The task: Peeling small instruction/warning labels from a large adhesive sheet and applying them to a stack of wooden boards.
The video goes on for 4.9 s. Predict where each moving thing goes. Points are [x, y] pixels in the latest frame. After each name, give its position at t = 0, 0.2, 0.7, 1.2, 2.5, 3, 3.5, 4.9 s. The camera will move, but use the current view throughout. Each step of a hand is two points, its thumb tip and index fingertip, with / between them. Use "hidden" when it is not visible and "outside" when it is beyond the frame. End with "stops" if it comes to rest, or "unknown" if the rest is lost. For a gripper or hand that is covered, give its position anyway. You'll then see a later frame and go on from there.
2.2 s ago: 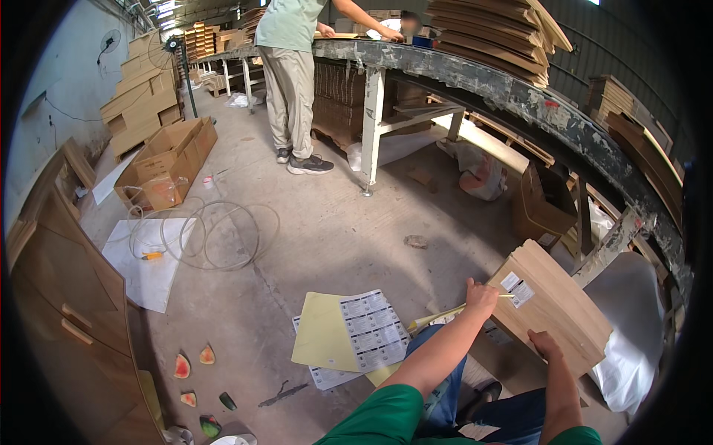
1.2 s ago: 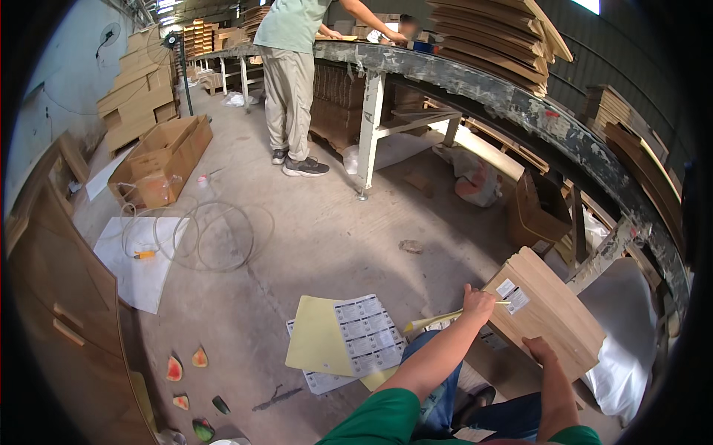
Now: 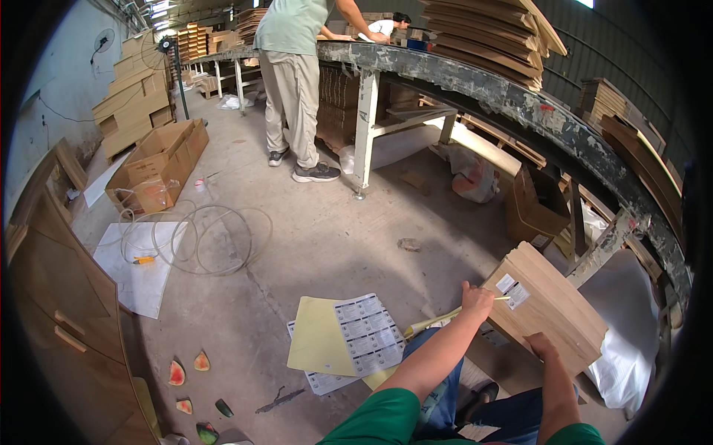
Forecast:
yellow-backed sheet of warning labels: [431, 323] [430, 324] [427, 322] [422, 326] [393, 303] [428, 287] [421, 280] [405, 321]
wooden board with labels: [539, 317] [539, 317] [539, 317] [539, 317] [556, 331] [558, 333] [515, 352] hidden
left hand: [484, 300]/[484, 303] [483, 301]/[484, 303] [481, 300]/[482, 303] [476, 303]/[476, 304] [379, 271]/[372, 279] [413, 260]/[406, 266] [403, 260]/[402, 258] [342, 303]/[333, 295]
right hand: [522, 337]/[527, 343] [522, 338]/[527, 343] [522, 339]/[523, 341] [529, 343]/[530, 346] [593, 354]/[588, 358] [590, 357]/[586, 361] [562, 395]/[560, 399] [467, 292]/[460, 290]

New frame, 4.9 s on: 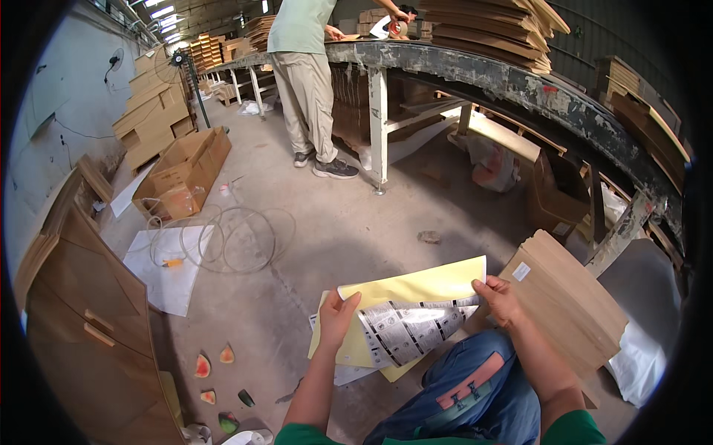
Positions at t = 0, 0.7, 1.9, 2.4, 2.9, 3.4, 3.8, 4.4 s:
yellow-backed sheet of warning labels: [414, 311] [406, 304] [404, 303] [398, 320] [409, 320] [404, 326] [402, 330] [403, 334]
left hand: [354, 294]/[347, 286] [342, 296]/[334, 287] [340, 293]/[338, 291] [338, 288]/[345, 291] [370, 317]/[370, 299] [370, 320]/[369, 308] [370, 322]/[369, 312] [372, 326]/[372, 315]
right hand: [477, 282]/[470, 281] [470, 281]/[464, 276] [471, 277]/[462, 277] [468, 281]/[462, 283] [472, 281]/[473, 275] [464, 295]/[462, 281] [462, 314]/[459, 296] [459, 319]/[461, 294]

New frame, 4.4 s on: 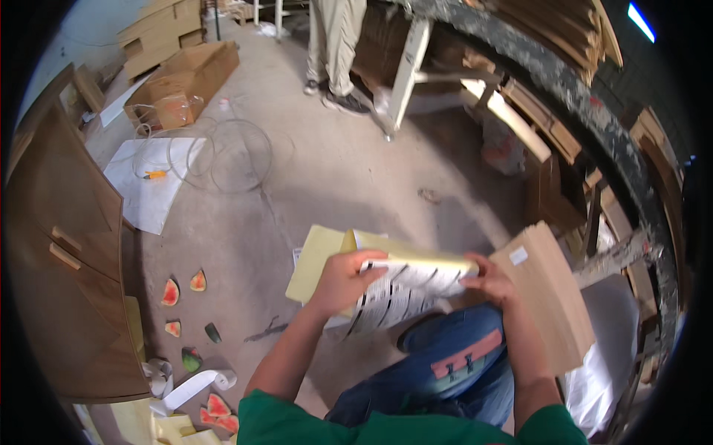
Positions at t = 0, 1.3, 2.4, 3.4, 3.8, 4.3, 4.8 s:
yellow-backed sheet of warning labels: [407, 284] [423, 251] [456, 274] [472, 293] [465, 257] [415, 193] [492, 227]
left hand: [384, 267]/[385, 255] [448, 180]/[444, 175] [443, 236]/[446, 220] [465, 201]/[452, 226] [422, 223]/[418, 215] [432, 184]/[440, 175] [509, 276]/[490, 246]
right hand: [461, 281]/[465, 257] [466, 265]/[463, 266] [456, 238]/[465, 228] [463, 249]/[470, 244] [487, 287]/[494, 277] [526, 269]/[526, 266] [522, 270]/[524, 266]

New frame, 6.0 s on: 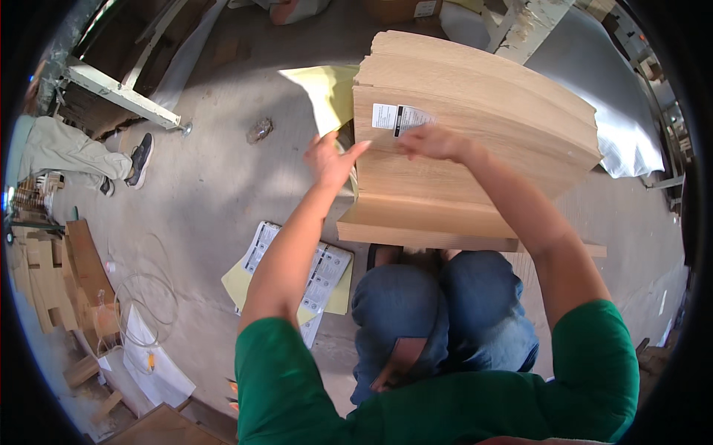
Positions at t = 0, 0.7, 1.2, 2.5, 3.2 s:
yellow-backed sheet of warning labels: [329, 98] [249, 222] [223, 206] [266, 322] [267, 347]
wooden board with labels: [468, 150] [468, 150] [479, 161] [522, 312] [522, 312]
left hand: [368, 151]/[339, 140] [195, 255]/[178, 236] [205, 234]/[195, 206] [161, 305]/[134, 284] [187, 303]/[199, 300]
right hand: [402, 147]/[403, 151] [393, 127]/[388, 119] [437, 118]/[433, 105] [230, 274]/[226, 266] [223, 300]/[201, 298]

